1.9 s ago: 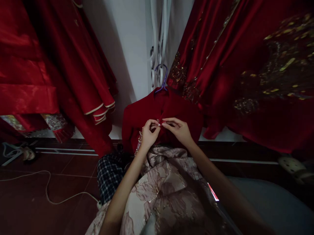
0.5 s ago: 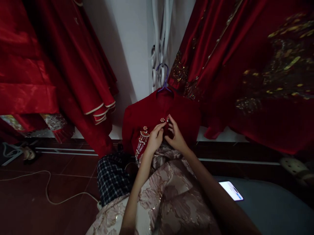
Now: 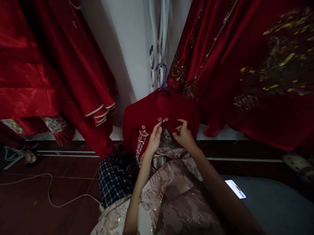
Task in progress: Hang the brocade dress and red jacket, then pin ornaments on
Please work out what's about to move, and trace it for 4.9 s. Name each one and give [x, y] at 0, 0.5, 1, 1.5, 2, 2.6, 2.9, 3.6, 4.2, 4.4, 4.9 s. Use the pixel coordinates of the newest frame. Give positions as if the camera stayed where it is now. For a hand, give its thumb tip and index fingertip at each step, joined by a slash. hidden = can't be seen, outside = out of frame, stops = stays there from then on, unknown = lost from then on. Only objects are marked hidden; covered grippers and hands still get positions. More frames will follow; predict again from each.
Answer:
left hand: [161, 129]/[163, 123] [156, 130]/[161, 129] [145, 133]/[145, 130] [146, 133]/[145, 128] [145, 134]/[144, 130] [149, 152]/[142, 139] [153, 135]/[151, 133] [165, 146]/[162, 148] [153, 136]/[156, 135] [155, 139]/[155, 140] [156, 143]/[155, 142]
right hand: [175, 133]/[177, 121] [174, 136]/[169, 127] [151, 134]/[151, 127] [148, 130]/[148, 123] [150, 130]/[146, 126] [169, 145]/[165, 140] [174, 144]/[168, 140] [173, 141]/[169, 137] [165, 141]/[163, 132] [166, 140]/[165, 131] [158, 146]/[161, 144]

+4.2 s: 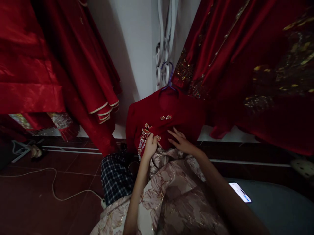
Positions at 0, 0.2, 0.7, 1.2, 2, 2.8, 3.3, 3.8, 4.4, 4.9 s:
left hand: [158, 136]/[160, 134] [159, 138]/[159, 140] [160, 143]/[159, 141] [160, 155]/[150, 139] [142, 143]/[132, 128] [149, 144]/[134, 130] [142, 143]/[140, 132] [160, 150]/[157, 140] [158, 147]/[156, 148] [159, 146]/[160, 147]
right hand: [169, 140]/[168, 131] [171, 140]/[169, 131] [162, 145]/[165, 143] [165, 143]/[167, 141] [166, 144]/[168, 141] [166, 143]/[167, 141] [166, 142]/[168, 140] [162, 143]/[164, 141] [160, 145]/[162, 142] [162, 142]/[161, 140]

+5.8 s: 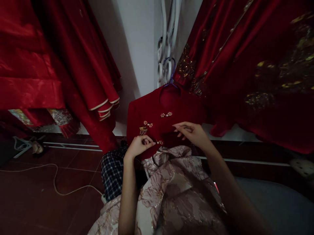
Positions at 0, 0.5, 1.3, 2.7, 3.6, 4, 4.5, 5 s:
red jacket with jeweled clasps: [165, 117] [165, 117] [165, 117] [170, 118] [168, 123] [170, 99] [162, 109] [138, 142]
pink brocade dress: [169, 193] [169, 193] [169, 193] [169, 193] [169, 193] [169, 193] [169, 193] [168, 170]
left hand: [155, 144]/[152, 144] [161, 145]/[158, 144] [160, 142]/[156, 139] [170, 117]/[167, 115] [153, 109]/[155, 95] [133, 107]/[133, 97] unknown
right hand: [177, 128]/[174, 126] [164, 144]/[165, 138] [164, 143]/[164, 141] [173, 148]/[171, 144] [170, 102]/[180, 101] [181, 101]/[191, 100] [183, 107]/[194, 106] [200, 105]/[199, 105]

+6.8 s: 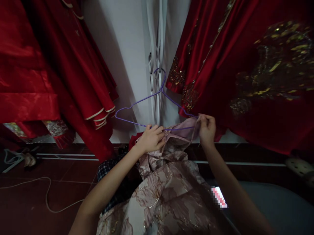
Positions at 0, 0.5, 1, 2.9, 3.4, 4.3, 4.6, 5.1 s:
red jacket with jeweled clasps: [134, 140] [134, 140] [134, 140] [132, 143] [120, 135] [135, 130] [133, 129] [137, 130]
left hand: [166, 140]/[165, 138] [159, 126]/[161, 127] [124, 126]/[126, 125] [139, 141]/[137, 142] [122, 118]/[124, 119] [145, 107]/[142, 111] [145, 104]/[144, 109] [145, 107]/[145, 111]
right hand: [205, 118]/[202, 115] [190, 105]/[190, 103] [193, 104]/[192, 102] [190, 103]/[190, 103] [188, 103]/[190, 103] [166, 116]/[162, 116] [162, 120]/[158, 119] [157, 118]/[156, 118]

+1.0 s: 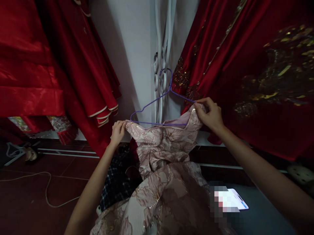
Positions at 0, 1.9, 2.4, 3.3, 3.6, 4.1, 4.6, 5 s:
red jacket with jeweled clasps: [133, 148] [133, 142] [123, 133] [141, 128] [139, 128] [140, 129] [151, 122] [163, 121]
pink brocade dress: [164, 178] [165, 178] [165, 178] [169, 179] [169, 183] stops
left hand: [126, 125]/[127, 124] [140, 140]/[137, 142] [124, 117]/[126, 118] [149, 107]/[146, 111] [148, 104]/[147, 108] [148, 106]/[147, 110] [147, 104]/[145, 110] [150, 109]/[148, 111]
right hand: [197, 105]/[196, 103] [193, 105]/[194, 105] [191, 104]/[194, 105] [169, 116]/[164, 116] [165, 120]/[161, 119] [160, 118]/[158, 118] [188, 109]/[183, 103] [220, 112]/[220, 110]

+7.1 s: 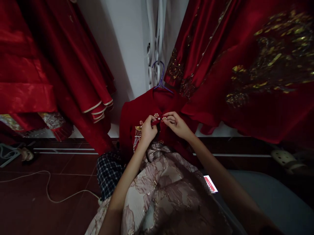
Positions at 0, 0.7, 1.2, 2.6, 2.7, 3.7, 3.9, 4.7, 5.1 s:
left hand: [154, 126]/[156, 122] [156, 120]/[158, 123] [157, 117]/[155, 118] [160, 120]/[162, 117] [163, 122]/[163, 116] [146, 125]/[143, 125] [144, 127]/[146, 128] [144, 129]/[140, 125] [142, 127]/[140, 124]
right hand: [165, 122]/[165, 117] [162, 121]/[162, 117] [165, 120]/[163, 117] [160, 118]/[161, 110] [162, 114]/[162, 109] [161, 130]/[159, 129] [148, 132]/[153, 126] [146, 126]/[152, 123] [144, 125]/[149, 123]

